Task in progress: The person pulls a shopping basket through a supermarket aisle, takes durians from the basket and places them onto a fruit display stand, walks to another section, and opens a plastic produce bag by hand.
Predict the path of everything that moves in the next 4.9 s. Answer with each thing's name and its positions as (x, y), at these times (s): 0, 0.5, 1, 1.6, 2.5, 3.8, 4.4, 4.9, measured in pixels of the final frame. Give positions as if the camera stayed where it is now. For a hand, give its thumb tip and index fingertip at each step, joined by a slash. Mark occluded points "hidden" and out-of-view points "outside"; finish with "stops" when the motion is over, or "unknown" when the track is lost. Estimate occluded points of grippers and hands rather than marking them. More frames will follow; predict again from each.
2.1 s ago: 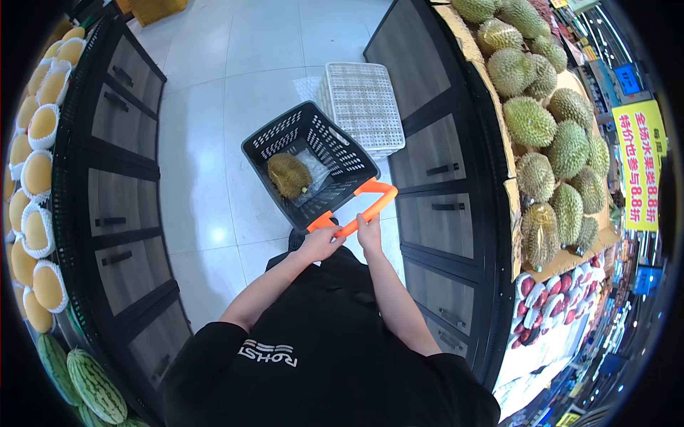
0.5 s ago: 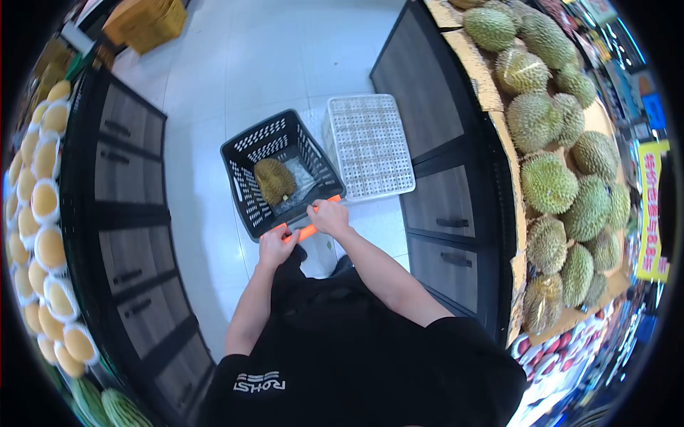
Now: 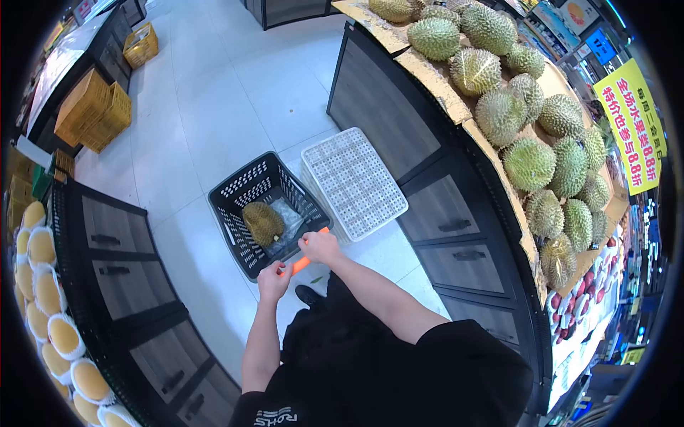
black shopping basket with orange handle: (269, 216) (253, 161) (248, 118) (232, 85) (258, 49) (285, 15) (298, 8) (319, 5)
yellow-green durian: (263, 223) (249, 166) (248, 120) (226, 85) (253, 49) (279, 14) (293, 7) (316, 4)
left hand: (291, 266)/(283, 269) (251, 213)/(244, 218) (226, 164)/(221, 168) (217, 114)/(210, 121) (233, 70)/(226, 75) (264, 23)/(258, 27) (275, 14)/(270, 17) (293, 7)/(288, 9)
right hand: (303, 241)/(308, 244) (265, 192)/(272, 200) (240, 152)/(249, 161) (232, 109)/(238, 116) (247, 64)/(252, 72) (277, 25)/(279, 31) (287, 15)/(287, 21) (304, 7)/(305, 14)

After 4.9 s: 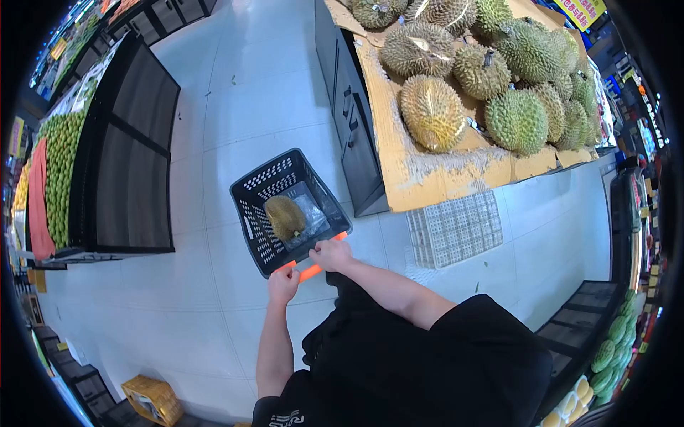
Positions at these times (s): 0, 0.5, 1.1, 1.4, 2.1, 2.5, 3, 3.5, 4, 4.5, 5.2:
black shopping basket with orange handle: (290, 212) (274, 171) (250, 139) (244, 132) (245, 114) (253, 92) (266, 77) (268, 67) (260, 57) (266, 50) (276, 41)
yellow-green durian: (284, 218) (270, 173) (241, 144) (232, 134) (233, 116) (245, 92) (261, 76) (262, 66) (250, 56) (257, 49) (274, 39)
left hand: (296, 270)/(291, 278) (268, 231)/(264, 238) (246, 188)/(241, 195) (238, 173)/(234, 180) (235, 152)/(232, 159) (238, 128)/(233, 135) (242, 111)/(239, 118) (247, 95)/(247, 104) (243, 84)/(245, 89) (245, 77)/(246, 81) (249, 70)/(253, 70)
right hand: (312, 252)/(321, 251) (285, 213)/(295, 216) (263, 173)/(271, 176) (258, 164)/(266, 166) (255, 144)/(264, 148) (256, 118)/(264, 123) (262, 103)/(268, 108) (265, 87)/(273, 91) (275, 73)/(281, 77) (277, 68)/(282, 72) (282, 52)/(286, 56)

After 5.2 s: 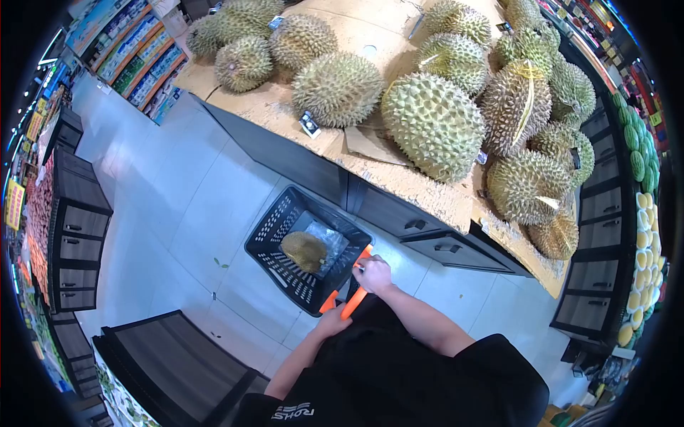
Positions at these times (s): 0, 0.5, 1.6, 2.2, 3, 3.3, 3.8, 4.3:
black shopping basket with orange handle: (310, 251) (303, 236) (276, 246) (284, 253) (301, 261) (303, 261) (319, 250) (332, 246)
yellow-green durian: (303, 251) (300, 236) (260, 248) (268, 253) (285, 259) (284, 262) (300, 255) (315, 255)
left hand: (351, 319)/(345, 311) (339, 308)/(333, 302) (252, 287)/(254, 288) (247, 286)/(251, 288) (248, 286)/(251, 287) (254, 275)/(257, 276) (259, 282)/(262, 283) (276, 274)/(279, 275)
right hand: (357, 269)/(360, 265) (342, 257)/(346, 255) (337, 257)/(346, 259) (345, 279)/(346, 282) (366, 300)/(366, 303) (359, 303)/(357, 310) (374, 294)/(374, 299) (387, 285)/(386, 288)

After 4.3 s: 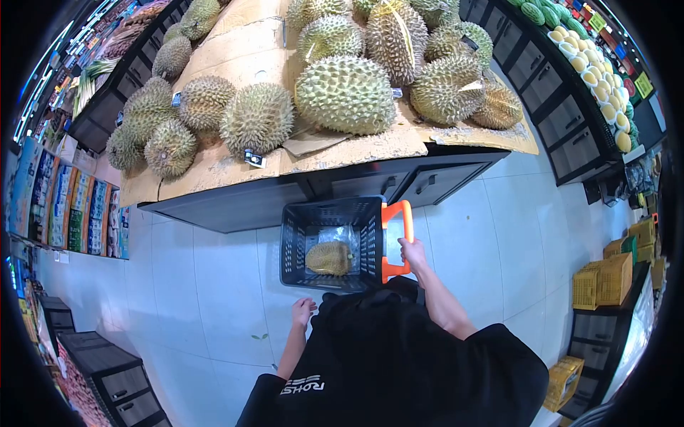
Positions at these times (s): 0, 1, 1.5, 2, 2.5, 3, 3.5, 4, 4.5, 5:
black shopping basket with orange handle: (336, 242) (349, 237) (354, 235) (354, 237) (354, 237) (353, 238) (352, 240) (350, 241) (341, 244) (331, 244)
left hand: (310, 298)/(312, 298) (322, 305)/(324, 305) (327, 307)/(329, 308) (336, 303)/(338, 304) (331, 313)/(335, 314) (336, 316)/(335, 316) (335, 320)/(334, 319) (321, 323)/(322, 323) (280, 317)/(282, 318) (259, 304)/(262, 305)
right hand: (399, 239)/(401, 242) (407, 220)/(412, 226) (409, 219)/(413, 222) (408, 220)/(412, 222) (408, 221)/(413, 222) (408, 220)/(412, 223) (408, 221)/(412, 225) (408, 221)/(413, 226) (410, 221)/(421, 219) (387, 276)/(404, 264)

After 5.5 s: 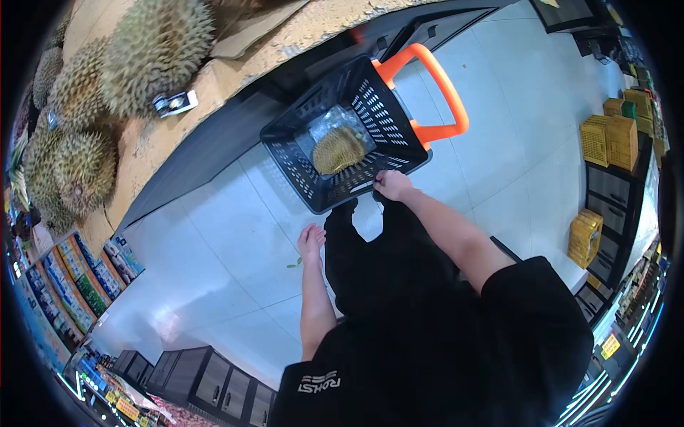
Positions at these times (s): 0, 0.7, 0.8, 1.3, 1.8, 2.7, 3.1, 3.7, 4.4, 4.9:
yellow-green durian: (339, 151) (339, 151) (339, 151) (339, 151) (339, 151) (345, 152) (345, 152) (344, 153) (347, 150) (349, 163)
left hand: (314, 227)/(315, 223) (326, 204)/(325, 202) (324, 203)/(323, 201) (331, 201)/(324, 199) (322, 168)/(321, 171) (321, 156)/(326, 159) stops
right hand: (375, 187)/(379, 179) (390, 181)/(390, 183) (389, 181)/(389, 182) (400, 187)/(398, 180) (364, 139)/(371, 139) (356, 136)/(365, 138) (355, 135)/(366, 139) (355, 137)/(361, 138) (356, 135)/(362, 136) (367, 145)/(376, 147)

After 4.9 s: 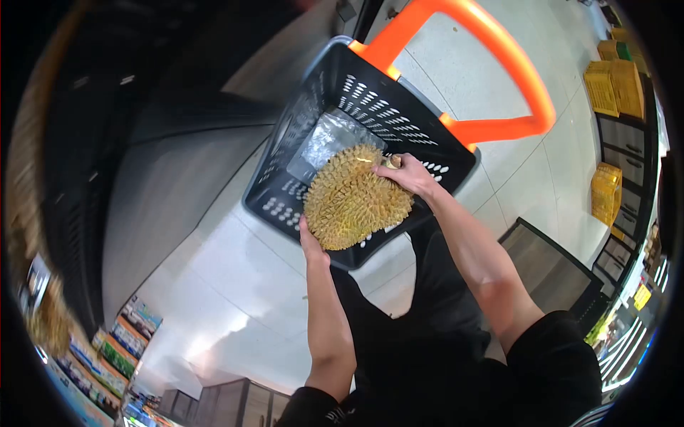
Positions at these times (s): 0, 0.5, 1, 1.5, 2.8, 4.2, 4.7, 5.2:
yellow-green durian: (356, 197) (330, 394) (322, 422) (335, 422) outside hidden hidden hidden
left hand: (301, 215)/(316, 210) (234, 383)/(253, 355) (233, 407)/(250, 383) (251, 420)/(261, 396) (141, 426)/(141, 414) unknown
right hand: (377, 171)/(389, 167) (410, 412)/(421, 369) outside/(401, 409) outside/(424, 390) unknown

